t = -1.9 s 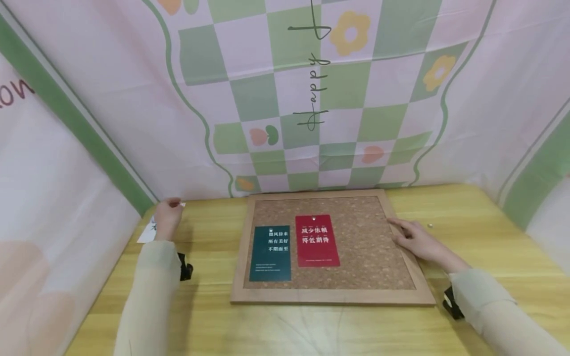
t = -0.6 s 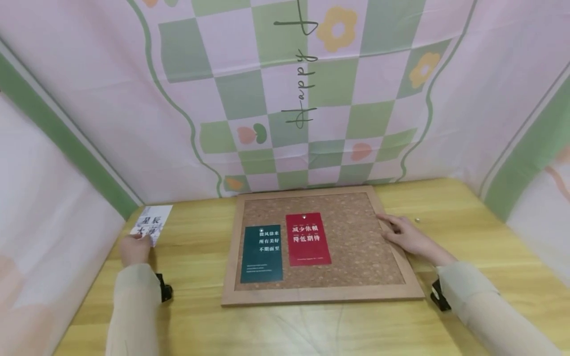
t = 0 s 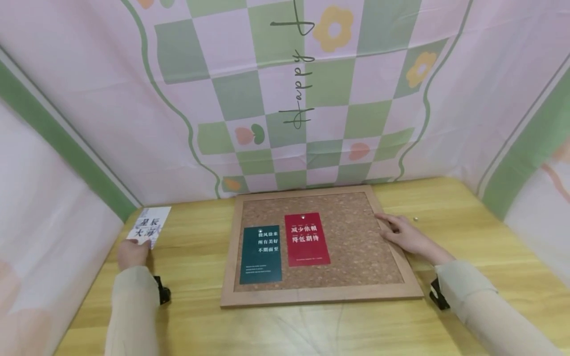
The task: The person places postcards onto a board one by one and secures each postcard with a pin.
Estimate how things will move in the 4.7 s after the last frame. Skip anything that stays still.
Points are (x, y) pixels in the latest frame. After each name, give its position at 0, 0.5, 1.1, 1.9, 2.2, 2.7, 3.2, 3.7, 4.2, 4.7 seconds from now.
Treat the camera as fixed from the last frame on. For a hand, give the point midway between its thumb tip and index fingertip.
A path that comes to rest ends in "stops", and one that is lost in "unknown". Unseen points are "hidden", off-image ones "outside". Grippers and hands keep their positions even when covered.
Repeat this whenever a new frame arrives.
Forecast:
white postcard with black Chinese characters: (149, 226) (150, 227) (147, 228) (148, 231) (144, 233) (144, 232) (149, 225) (161, 213) (156, 218) (173, 217)
left hand: (154, 242) (152, 243) (152, 245) (152, 249) (151, 243) (149, 238) (149, 227) (161, 214) (155, 221) (172, 220)

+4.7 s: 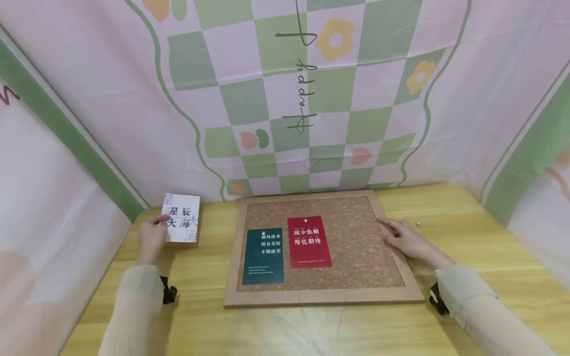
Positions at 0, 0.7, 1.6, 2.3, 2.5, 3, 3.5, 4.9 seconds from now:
white postcard with black Chinese characters: (180, 218) (205, 215) (247, 214) (276, 215) (284, 215) (306, 219) (324, 225) (357, 238)
left hand: (178, 221) (204, 217) (247, 216) (279, 217) (286, 217) (309, 219) (326, 223) (357, 237)

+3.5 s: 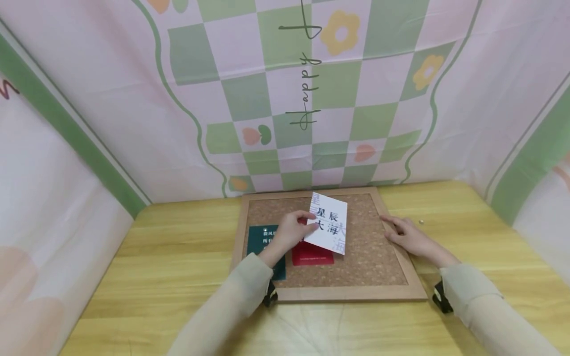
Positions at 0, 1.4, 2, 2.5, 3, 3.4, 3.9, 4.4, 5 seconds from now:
white postcard with black Chinese characters: (327, 222) (360, 236) stops
left hand: (328, 220) (360, 235) (364, 242) (369, 247) stops
right hand: (393, 224) (394, 224) (394, 224) (393, 224) (402, 217) (427, 207) (439, 214) (435, 220) (433, 222)

